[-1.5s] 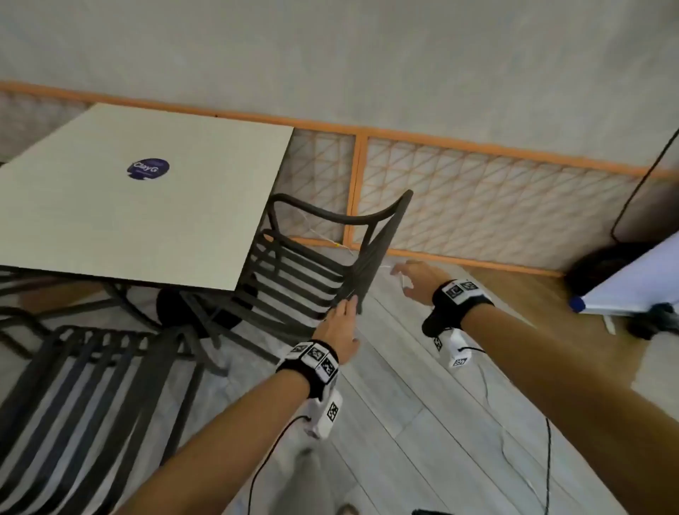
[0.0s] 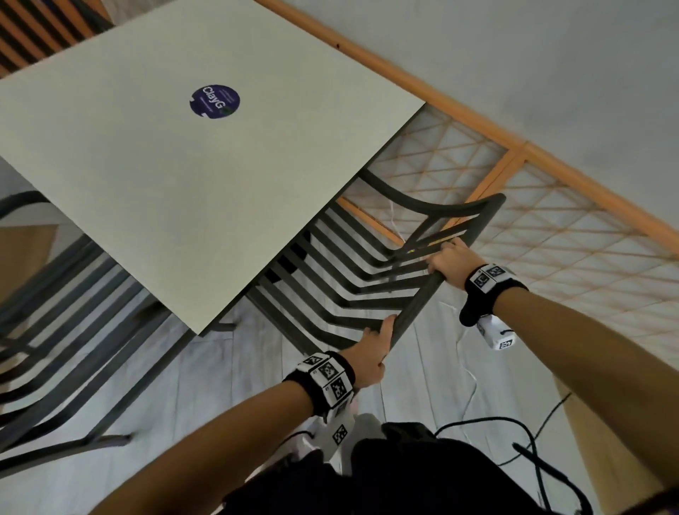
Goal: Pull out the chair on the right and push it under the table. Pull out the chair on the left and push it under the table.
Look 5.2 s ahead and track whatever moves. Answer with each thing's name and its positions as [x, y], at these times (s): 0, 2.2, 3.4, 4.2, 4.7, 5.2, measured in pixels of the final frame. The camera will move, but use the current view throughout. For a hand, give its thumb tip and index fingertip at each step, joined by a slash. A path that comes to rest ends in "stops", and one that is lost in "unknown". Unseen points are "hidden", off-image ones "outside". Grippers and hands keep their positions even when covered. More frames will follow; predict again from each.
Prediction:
dark slatted armchair: [371, 271] outside stops
dark slatted armchair: [69, 340] hidden outside [3, 301] outside outside

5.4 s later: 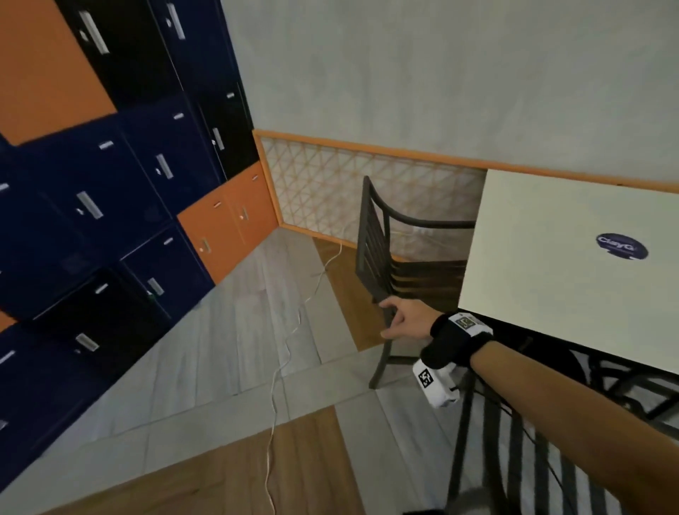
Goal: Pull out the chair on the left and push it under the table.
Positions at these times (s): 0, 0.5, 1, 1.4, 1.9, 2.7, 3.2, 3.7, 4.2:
dark slatted armchair: [401, 265] [397, 249] [394, 231] [390, 214] [393, 194] [418, 194] [420, 196] [419, 219] [426, 223]

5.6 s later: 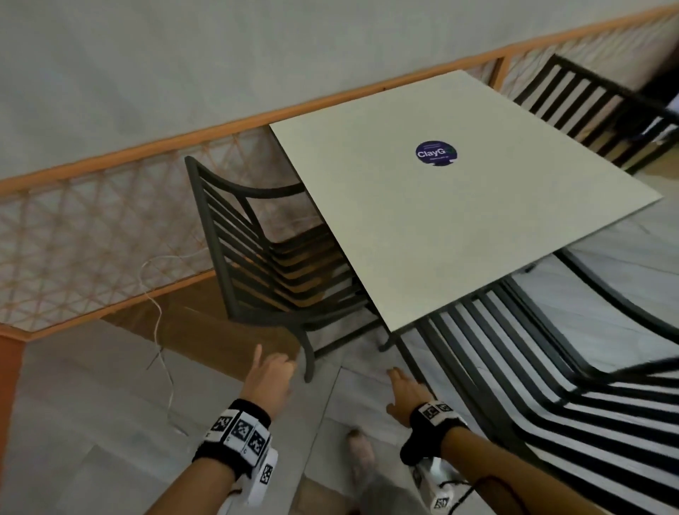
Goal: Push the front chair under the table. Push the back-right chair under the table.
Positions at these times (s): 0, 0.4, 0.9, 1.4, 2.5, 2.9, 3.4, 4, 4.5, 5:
dark slatted armchair: [592, 115] [592, 115] [592, 115] [592, 115] [592, 115] [592, 115] [592, 115] [598, 135] [559, 150] [560, 148]
dark slatted armchair: [552, 382] [552, 382] [528, 402] [528, 407] [564, 409] [568, 283] stops
left hand: [289, 383]/[297, 357] [441, 432]/[439, 415] [549, 407]/[508, 392] [503, 415]/[467, 406] [524, 429]/[488, 421] [603, 385]/[561, 369] outside outside/[671, 159] [618, 182]/[611, 178] [622, 177]/[615, 174]
right hand: [389, 404]/[388, 367] [537, 380]/[535, 371] [660, 325]/[654, 305] [639, 325]/[631, 307] [667, 342]/[656, 321] outside outside outside [655, 113]/[653, 88] [660, 110]/[657, 82]

